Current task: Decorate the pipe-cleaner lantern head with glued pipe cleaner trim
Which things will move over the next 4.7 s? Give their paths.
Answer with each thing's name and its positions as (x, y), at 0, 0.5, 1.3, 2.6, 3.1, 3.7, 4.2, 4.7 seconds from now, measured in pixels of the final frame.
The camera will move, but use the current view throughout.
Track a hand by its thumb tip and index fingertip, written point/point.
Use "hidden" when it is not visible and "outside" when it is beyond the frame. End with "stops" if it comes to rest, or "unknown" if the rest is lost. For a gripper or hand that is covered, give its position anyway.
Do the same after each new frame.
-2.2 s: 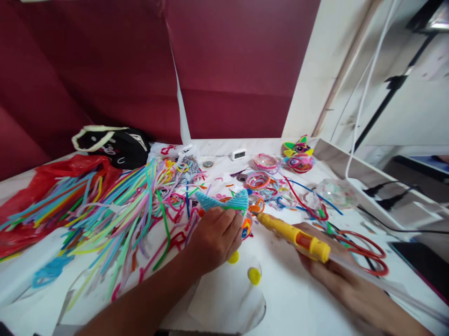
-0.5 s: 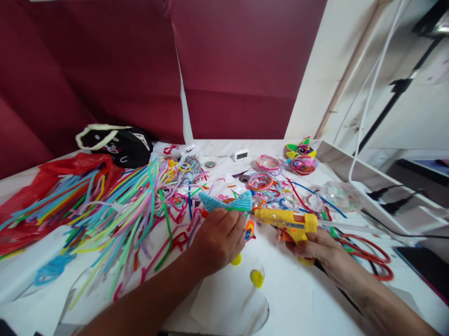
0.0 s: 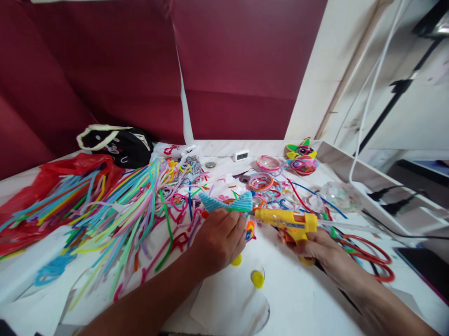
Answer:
yellow hot glue gun: (290, 223) (290, 224) (295, 240) (296, 291) stops
pipe-cleaner lantern head with turquoise ears: (229, 209) (228, 209) (229, 208) (231, 209) (230, 209) (230, 210) (236, 220) (238, 219)
left hand: (246, 230)/(248, 220) (246, 230)/(248, 222) (250, 229)/(249, 218) (249, 229)/(250, 220) (248, 230)/(249, 222) (246, 232)/(250, 224) (196, 200)/(194, 198) (200, 205)/(205, 183)
right hand: (295, 251)/(294, 251) (294, 250)/(292, 250) (293, 250)/(278, 234) (269, 240)/(248, 220) (264, 236)/(247, 220) (264, 231)/(248, 218) (272, 234)/(252, 218) (277, 235)/(254, 220)

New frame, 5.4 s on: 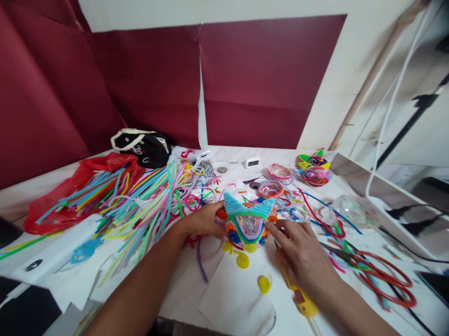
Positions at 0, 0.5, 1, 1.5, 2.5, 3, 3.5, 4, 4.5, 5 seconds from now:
pipe-cleaner lantern head with turquoise ears: (248, 223) (247, 221) (247, 216) (250, 211) (258, 203) (258, 204) (259, 204) (262, 207) (261, 205) (257, 195)
left hand: (229, 243)/(237, 213) (229, 239)/(236, 214) (231, 234)/(234, 211) (231, 231)/(234, 204) (242, 217)/(248, 203) (250, 232)/(251, 203) (252, 232)/(251, 206) (252, 235)/(250, 204) (251, 232)/(251, 205) (252, 222)/(248, 197)
right hand: (285, 244)/(264, 225) (270, 242)/(263, 224) (274, 232)/(265, 217) (279, 226)/(267, 209) (278, 224)/(275, 201) (278, 224)/(273, 202) (280, 225)/(275, 202) (284, 226)/(278, 202) (282, 225)/(277, 200) (277, 215)/(270, 193)

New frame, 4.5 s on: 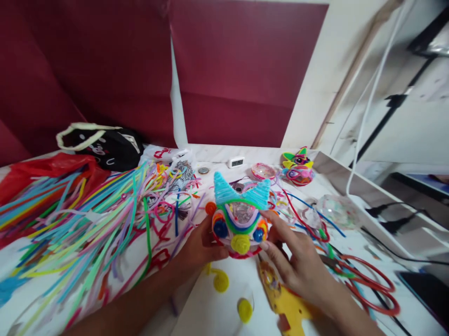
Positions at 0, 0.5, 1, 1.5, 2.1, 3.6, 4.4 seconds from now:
pipe-cleaner lantern head with turquoise ears: (241, 217) (236, 205) (260, 195) (256, 201) (257, 200) (252, 203) (250, 200)
left hand: (229, 254)/(231, 215) (229, 242)/(227, 207) (257, 222)/(246, 199) (256, 230)/(242, 202) (257, 233)/(244, 200) (238, 216)/(238, 195) (238, 217)/(236, 193)
right hand: (265, 242)/(258, 212) (259, 229)/(252, 202) (281, 213)/(272, 192) (277, 219)/(270, 198) (278, 220)/(272, 196) (272, 222)/(268, 197) (270, 221)/(265, 196)

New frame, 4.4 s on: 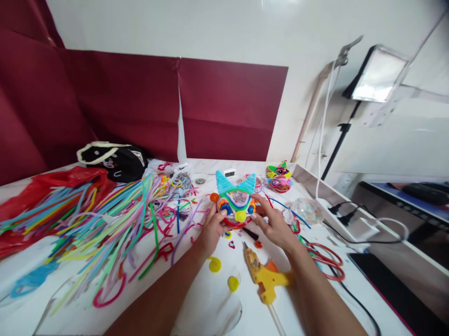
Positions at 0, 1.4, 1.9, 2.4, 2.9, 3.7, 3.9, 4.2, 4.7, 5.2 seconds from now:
pipe-cleaner lantern head with turquoise ears: (236, 200) (236, 200) (236, 200) (235, 201) (234, 200) (232, 202) (230, 202) (229, 203) (225, 203) (222, 204)
left hand: (227, 210)/(227, 195) (227, 211)/(227, 197) (227, 211)/(227, 197) (229, 211)/(227, 196) (231, 214)/(227, 199) (228, 210)/(223, 200) (227, 210)/(219, 199) stops
right hand: (252, 214)/(248, 197) (251, 215)/(248, 198) (251, 215)/(248, 198) (251, 215)/(247, 198) (250, 215)/(246, 197) (249, 217)/(244, 199) (245, 219)/(243, 201) (244, 220)/(242, 203) (241, 221)/(235, 204) (238, 223)/(230, 207)

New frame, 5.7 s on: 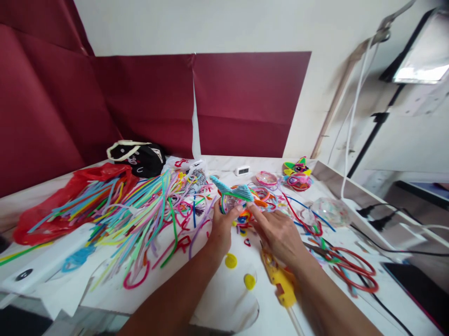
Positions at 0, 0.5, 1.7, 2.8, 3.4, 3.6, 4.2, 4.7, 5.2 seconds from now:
yellow hot glue gun: (281, 281) (281, 281) (284, 270) (280, 231) (281, 231) (280, 231) (274, 235) (271, 240) (277, 251)
right hand: (255, 221)/(247, 206) (289, 223)/(287, 227) (295, 280)/(282, 256) (279, 239)/(274, 234) (280, 240)/(275, 238) (279, 238)/(278, 240) (276, 242)/(272, 236) (279, 244)/(272, 231) (291, 248)/(280, 233)

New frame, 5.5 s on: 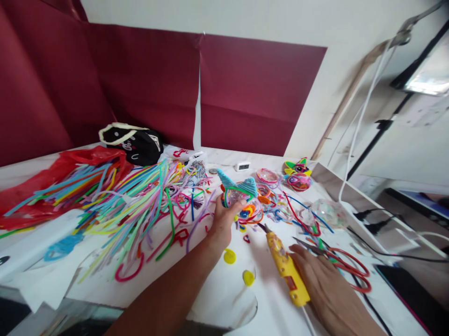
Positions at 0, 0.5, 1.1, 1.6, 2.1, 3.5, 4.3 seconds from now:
yellow hot glue gun: (288, 273) (274, 279) stops
pipe-cleaner lantern head with turquoise ears: (240, 197) (238, 196) (241, 196) (242, 197) (242, 197) (251, 198) (256, 198)
left hand: (245, 201)/(233, 192) (245, 200)/(230, 190) (249, 203)/(227, 190) (250, 205)/(229, 192) (250, 204)/(228, 192) (254, 207)/(245, 194) (258, 211)/(246, 195)
right hand: (305, 273)/(288, 258) (298, 275)/(281, 268) (259, 229)/(252, 209) (257, 226)/(252, 205) (257, 226)/(250, 200) (264, 220)/(265, 198) (266, 216)/(269, 197)

